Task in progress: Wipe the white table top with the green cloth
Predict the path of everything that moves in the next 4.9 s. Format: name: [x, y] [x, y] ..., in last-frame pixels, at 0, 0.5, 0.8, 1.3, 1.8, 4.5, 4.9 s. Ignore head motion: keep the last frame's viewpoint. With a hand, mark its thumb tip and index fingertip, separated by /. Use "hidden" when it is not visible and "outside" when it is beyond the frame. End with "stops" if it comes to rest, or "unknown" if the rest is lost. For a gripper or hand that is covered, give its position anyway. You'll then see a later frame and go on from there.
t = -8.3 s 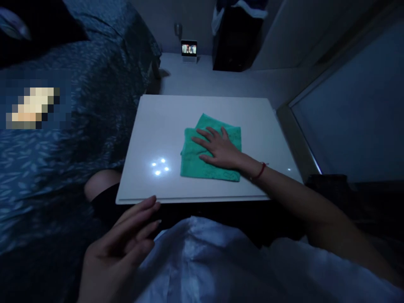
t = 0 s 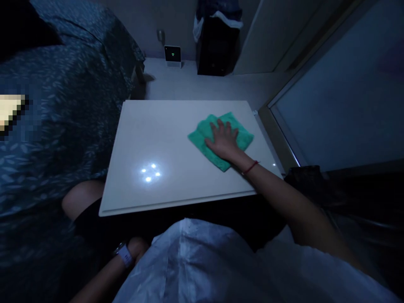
green cloth: [221, 141] [132, 143] [185, 125] [239, 125] [142, 136] [159, 135] [168, 118]
right hand: [205, 139]/[211, 123] [113, 155]/[110, 137] [171, 127]/[172, 113] [226, 119]/[236, 110] [123, 143]/[125, 124] [151, 147]/[137, 134] [155, 120]/[153, 104]

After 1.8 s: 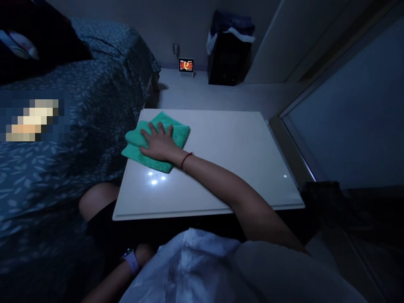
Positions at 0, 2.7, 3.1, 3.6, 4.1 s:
green cloth: [157, 142] [173, 142] [182, 126] [195, 194] [196, 132]
right hand: [140, 148]/[142, 130] [165, 153]/[153, 140] [170, 128]/[169, 112] [193, 225]/[172, 201] [185, 135]/[182, 121]

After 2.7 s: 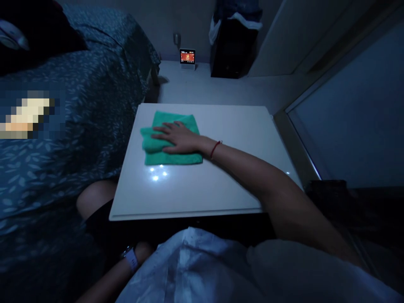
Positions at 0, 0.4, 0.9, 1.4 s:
green cloth: [171, 139] [181, 122] [194, 195] [196, 128]
right hand: [163, 151]/[150, 137] [168, 124]/[167, 107] [191, 226]/[170, 202] [184, 131]/[181, 117]

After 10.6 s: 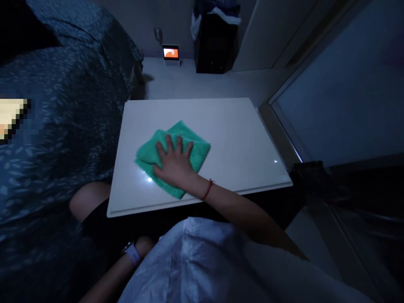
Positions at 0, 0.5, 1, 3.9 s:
green cloth: [173, 158] [135, 177] [257, 157] [170, 113]
right hand: [152, 166]/[158, 143] [119, 198]/[114, 172] [242, 150]/[248, 138] [154, 110]/[161, 99]

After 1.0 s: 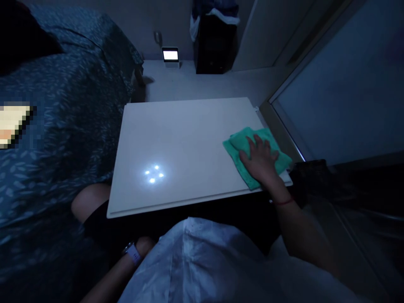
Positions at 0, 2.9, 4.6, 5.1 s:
green cloth: [255, 157] [168, 115] [190, 130] [127, 160]
right hand: [240, 150]/[247, 138] [153, 113]/[159, 101] [172, 131]/[179, 116] [109, 178]/[102, 159]

